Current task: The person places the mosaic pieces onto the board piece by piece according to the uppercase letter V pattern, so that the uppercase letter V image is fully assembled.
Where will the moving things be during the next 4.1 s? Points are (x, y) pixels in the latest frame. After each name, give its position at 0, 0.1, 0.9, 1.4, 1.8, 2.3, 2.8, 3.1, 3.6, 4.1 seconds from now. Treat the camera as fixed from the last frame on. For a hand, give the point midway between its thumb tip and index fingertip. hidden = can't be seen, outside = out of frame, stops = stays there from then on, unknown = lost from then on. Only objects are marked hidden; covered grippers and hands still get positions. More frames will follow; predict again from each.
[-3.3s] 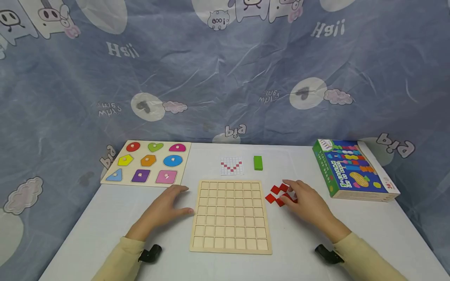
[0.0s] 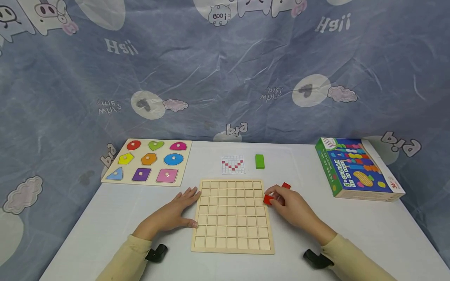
red square mosaic tile: (269, 200) (267, 201) (257, 208) (248, 216) (242, 222) (236, 225) (232, 230) stops
right hand: (274, 199) (273, 200) (262, 207) (254, 215) (248, 220) (242, 224) (238, 229) stops

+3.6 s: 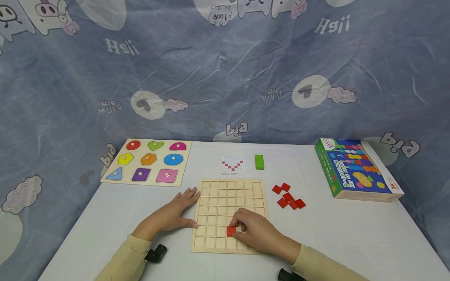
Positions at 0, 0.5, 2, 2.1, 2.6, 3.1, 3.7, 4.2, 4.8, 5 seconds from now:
right hand: (237, 232) (235, 232) (248, 224) (250, 222) (262, 216) (277, 207) (286, 202) (285, 204) stops

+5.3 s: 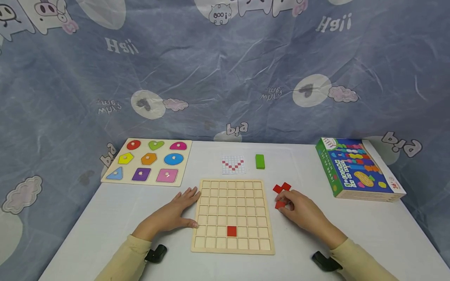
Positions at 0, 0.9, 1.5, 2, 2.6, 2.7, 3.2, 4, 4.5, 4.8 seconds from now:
red square mosaic tile: (280, 205) (279, 205) (276, 203) (271, 204) (262, 207) (261, 208) (251, 212) (236, 216) (227, 220) (224, 220)
right hand: (284, 206) (283, 206) (282, 204) (277, 205) (268, 207) (266, 208) (257, 212) (242, 215) (233, 219) (230, 220)

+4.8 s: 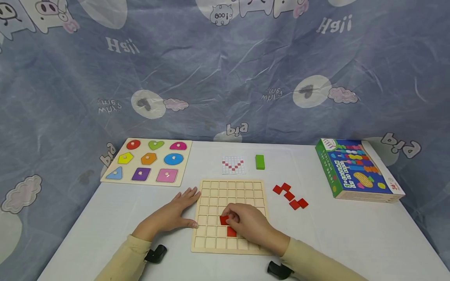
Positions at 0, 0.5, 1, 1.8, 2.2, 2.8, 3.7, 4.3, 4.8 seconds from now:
right hand: (230, 220) (227, 221) (227, 221) (226, 221) (226, 219) (231, 219) (252, 218) (269, 215) (283, 210)

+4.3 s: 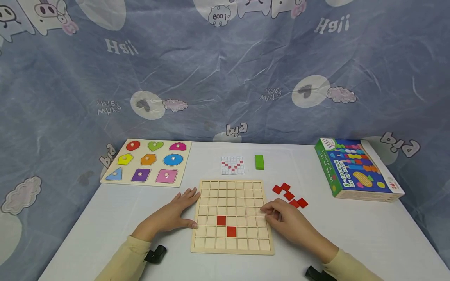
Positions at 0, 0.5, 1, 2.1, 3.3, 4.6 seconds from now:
red square mosaic tile: (295, 204) (295, 204) (295, 204) (291, 206) (288, 207) (282, 208)
right hand: (269, 215) (283, 210) (294, 206) (295, 206) (291, 208) (288, 206)

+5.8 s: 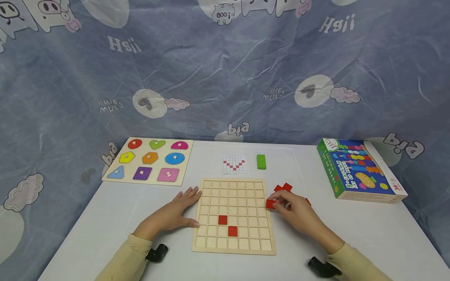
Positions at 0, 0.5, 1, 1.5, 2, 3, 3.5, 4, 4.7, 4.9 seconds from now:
red square mosaic tile: (271, 204) (262, 205) (252, 206) (241, 207) (231, 206) (217, 210) stops
right hand: (277, 204) (267, 205) (257, 206) (246, 206) (236, 205) (221, 207) (220, 209) stops

